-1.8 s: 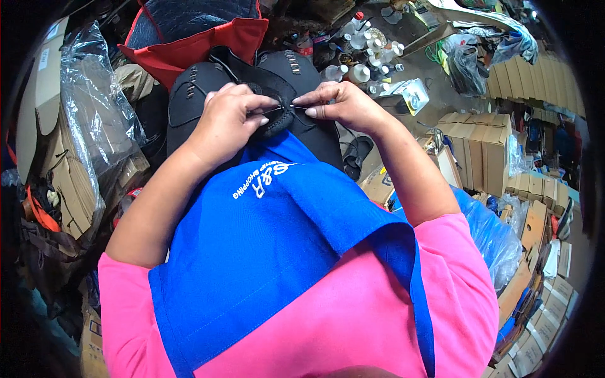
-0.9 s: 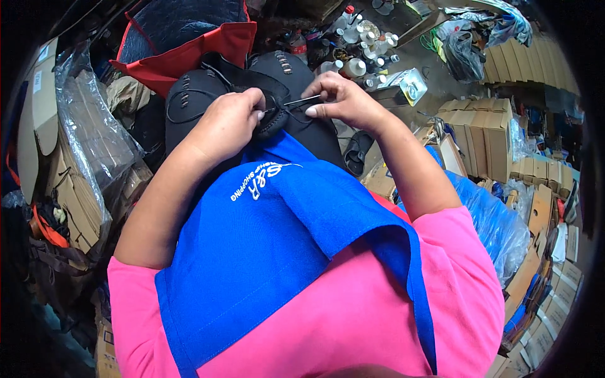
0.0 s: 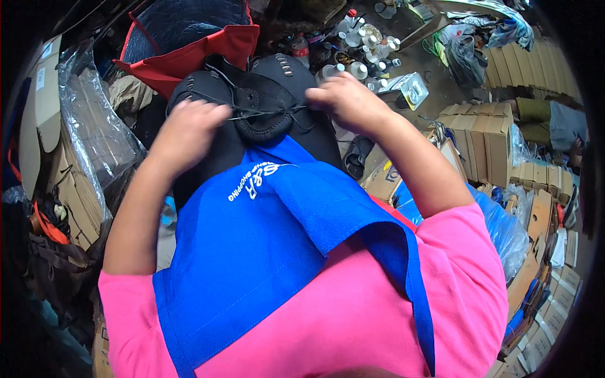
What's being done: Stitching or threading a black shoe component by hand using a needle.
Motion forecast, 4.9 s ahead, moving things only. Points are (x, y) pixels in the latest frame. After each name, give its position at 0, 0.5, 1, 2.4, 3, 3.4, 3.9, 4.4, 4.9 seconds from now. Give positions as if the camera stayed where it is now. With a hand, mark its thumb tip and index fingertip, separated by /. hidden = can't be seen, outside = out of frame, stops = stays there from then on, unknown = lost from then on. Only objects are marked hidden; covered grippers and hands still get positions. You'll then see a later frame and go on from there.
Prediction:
black leather shoe upper: (257, 102) (257, 102) (257, 102) (265, 118) stops
metal sewing needle: (232, 118) (118, 113) hidden hidden hidden hidden hidden hidden hidden
metal sewing needle: (304, 105) (376, 47) hidden (291, 112) (288, 112) (287, 113) (291, 112) stops
left hand: (211, 125)/(221, 117) (90, 96)/(110, 93) (24, 173)/(17, 160) (276, 109)/(280, 106) (277, 111)/(281, 108) (274, 113)/(281, 110) (278, 114)/(283, 111) stops
right hand: (327, 106)/(317, 104) (396, 41)/(384, 56) (400, 134)/(399, 127) (300, 116)/(292, 110) (306, 115)/(296, 109) (301, 119)/(293, 110) (313, 117)/(301, 110) (306, 117)/(295, 111) (307, 119)/(297, 111)

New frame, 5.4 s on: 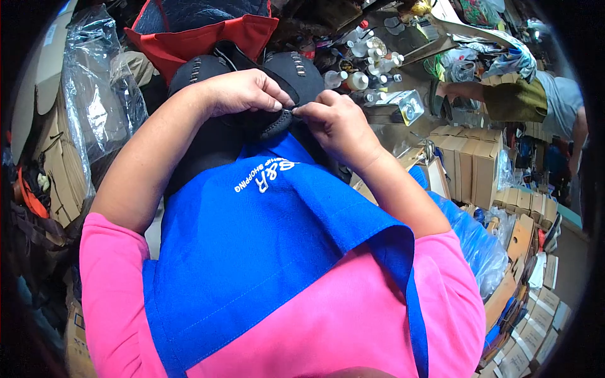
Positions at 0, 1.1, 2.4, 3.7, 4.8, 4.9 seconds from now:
black leather shoe upper: (271, 115) (259, 94) (266, 84) (273, 114) stops
metal sewing needle: (286, 107) (308, 98) hidden (305, 118) (304, 112) (303, 112)
black thread: hidden (284, 105) (256, 96) (295, 118) stops
left hand: (279, 112)/(289, 109) (192, 129)/(185, 125) (262, 138)/(264, 131) (284, 109)/(293, 105) stops
right hand: (314, 123)/(303, 115) (309, 100)/(315, 93) (291, 116)/(305, 109) (318, 127)/(311, 117) (313, 116)/(305, 113) (310, 120)/(302, 114)

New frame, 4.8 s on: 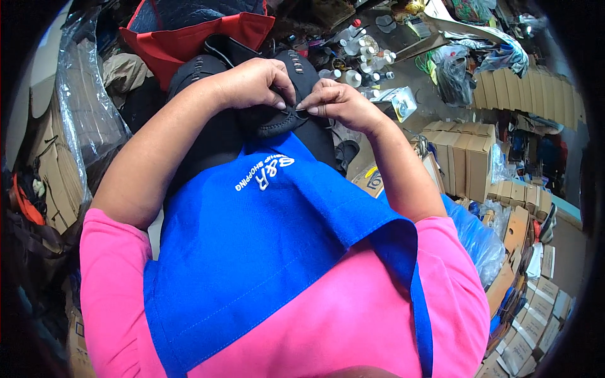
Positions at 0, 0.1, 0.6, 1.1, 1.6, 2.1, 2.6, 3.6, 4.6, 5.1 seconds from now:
black leather shoe upper: (270, 113) (270, 113) (264, 94) (264, 94) (266, 92) (266, 91) (265, 83) (262, 81) (253, 90) (253, 90)
metal sewing needle: (301, 111) (299, 110) (297, 113) (295, 116) (296, 115) (296, 116) (301, 113) (310, 107) (122, 80) hidden
metal sewing needle: hidden hidden (275, 101) (277, 112) (276, 113) (276, 115) hidden hidden (364, 75) (406, 140)
black thread: (291, 112) (291, 112) (281, 109) (294, 120) (295, 119) (293, 119) (188, 104) (310, 119) (295, 105) (294, 106)
left hand: (278, 110)/(291, 103) (276, 109)/(290, 102) (245, 106)/(261, 96) (251, 112)/(264, 105) (253, 116)/(265, 111) (258, 120)/(269, 111) (275, 117)/(275, 109) (266, 109)/(268, 104) (103, 57)/(112, 62) unknown
right hand: (309, 115)/(301, 111) (306, 119)/(299, 113) (313, 135)/(295, 116) (309, 120)/(294, 112) (308, 119)/(294, 114) (306, 124)/(293, 112) (293, 113)/(292, 110) (328, 92)/(329, 82) (389, 66)/(376, 72) (398, 142)/(402, 137)

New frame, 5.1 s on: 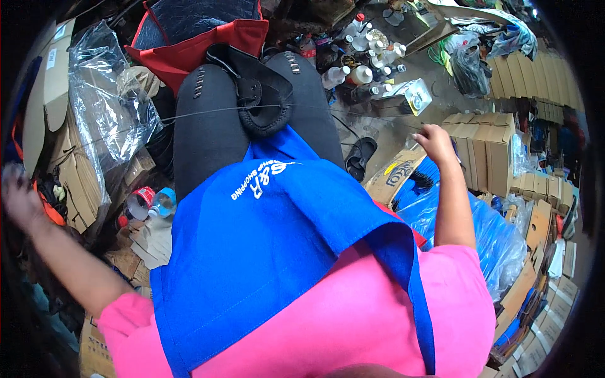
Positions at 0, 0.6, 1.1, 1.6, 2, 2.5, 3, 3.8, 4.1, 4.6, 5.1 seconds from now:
black leather shoe upper: (258, 93) (264, 117) (267, 117) (268, 120) (269, 115) (269, 98) (259, 96) (263, 96) (260, 89) stops
metal sewing needle: hidden hidden hidden (283, 109) (293, 107) (305, 104) hidden hidden hidden hidden hidden
metal sewing needle: (420, 133) (293, 102) (289, 112) hidden hidden hidden hidden hidden hidden hidden hidden
black thread: (288, 105) (298, 117) (290, 116) (282, 115) (276, 115) (285, 109) (291, 106) (267, 104) (266, 110) (209, 98) (318, 115)
left hand: (23, 152)/(21, 143) (277, 106)/(279, 98) (277, 110)/(284, 108) (269, 118)/(291, 111) (273, 105)/(278, 95) (248, 123)/(251, 101) (206, 51)/(207, 80) (244, 112)/(252, 82) (241, 114)/(234, 95) (287, 139)/(273, 125) (291, 133)/(275, 122)
right hand: (412, 136)/(416, 130) (308, 102)/(304, 97) (300, 119)/(296, 111) (312, 121)/(298, 114) (301, 118)/(298, 111) (306, 111)/(304, 101) (357, 66)/(352, 92) (288, 110)/(287, 93) (290, 115)/(301, 109) (299, 124)/(315, 123) (366, 84)/(368, 71)

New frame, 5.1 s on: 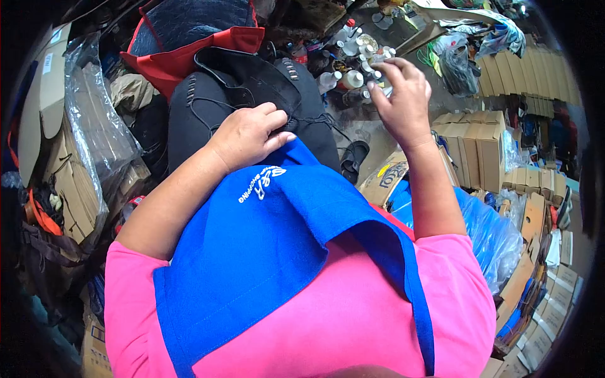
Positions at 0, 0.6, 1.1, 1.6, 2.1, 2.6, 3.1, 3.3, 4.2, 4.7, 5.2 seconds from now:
black leather shoe upper: (260, 90) (265, 91) (264, 90) (259, 85) (268, 119) (269, 117) (269, 119) (269, 118) (263, 99) (264, 96) (267, 95)
metal sewing needle: hidden hidden hidden (344, 115) (302, 114) (295, 116) (301, 113) (305, 113) hidden hidden hidden
metal sewing needle: hidden hidden hidden hidden hidden hidden hidden hidden (261, 123) (274, 117) (278, 116)
black thread: (317, 120) (323, 124) (213, 106) (310, 124) (304, 123) (296, 120) (298, 120) (302, 121) (277, 116) (297, 127) (298, 127)
left hand: (290, 138)/(274, 128) (291, 141)/(275, 130) (290, 142)/(279, 129) (280, 130)/(273, 121) (285, 106)/(289, 100) (282, 108)/(292, 106) (281, 113)/(292, 105) (280, 115)/(293, 106) (241, 128)/(251, 119) (250, 121)/(264, 115) (261, 120)/(271, 115)
right hand: (363, 89)/(365, 77) (378, 124)/(382, 123) (307, 131)/(316, 127) (349, 137)/(364, 139) (326, 123)/(314, 114) (317, 130)/(306, 118) (315, 116)/(303, 109) (316, 118)/(303, 114) (312, 132)/(295, 120) (309, 118)/(294, 114) (311, 121)/(292, 115)

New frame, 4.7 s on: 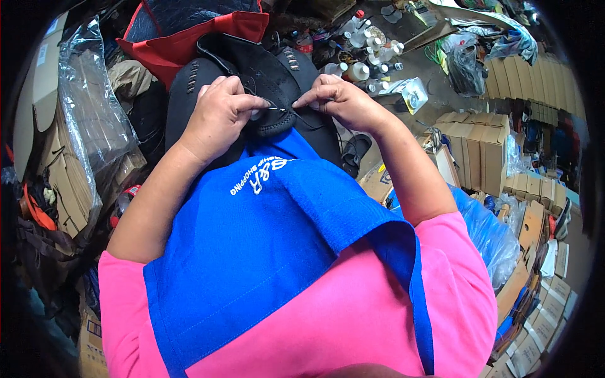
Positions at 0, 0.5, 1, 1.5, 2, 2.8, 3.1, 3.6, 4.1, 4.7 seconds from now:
black leather shoe upper: (265, 85) (267, 83) (264, 84) (264, 84) (262, 79) (265, 81) (263, 78) (259, 74) (258, 87) (258, 87)
metal sewing needle: hidden hidden hidden hidden (298, 107) (309, 101) (309, 104) (238, 92) (154, 89) (67, 144)
metal sewing needle: (274, 108) (279, 106) (278, 109) (277, 110) (275, 109) (270, 109) (298, 99) (346, 85) (390, 77) (422, 125)
black thread: (299, 118) (300, 119) (297, 117) (297, 116) (299, 118) (297, 113) (299, 115) (260, 85) (295, 104) (288, 106)
left hand: (249, 111)/(264, 105) (260, 110)/(271, 105) (255, 116)/(267, 109) (255, 115)/(265, 110) (267, 116)/(269, 107) (258, 111)/(259, 105) (266, 109)/(268, 107) (258, 113)/(264, 110) (144, 96)/(148, 97) (66, 149)/(62, 144)
right hand: (311, 109)/(296, 105) (313, 113)/(294, 106) (309, 117)/(295, 106) (308, 117)/(296, 106) (304, 116)/(294, 102) (308, 112)/(309, 103) (326, 116)/(327, 112) (308, 112)/(304, 107) (403, 74)/(392, 74) (416, 136)/(423, 133)

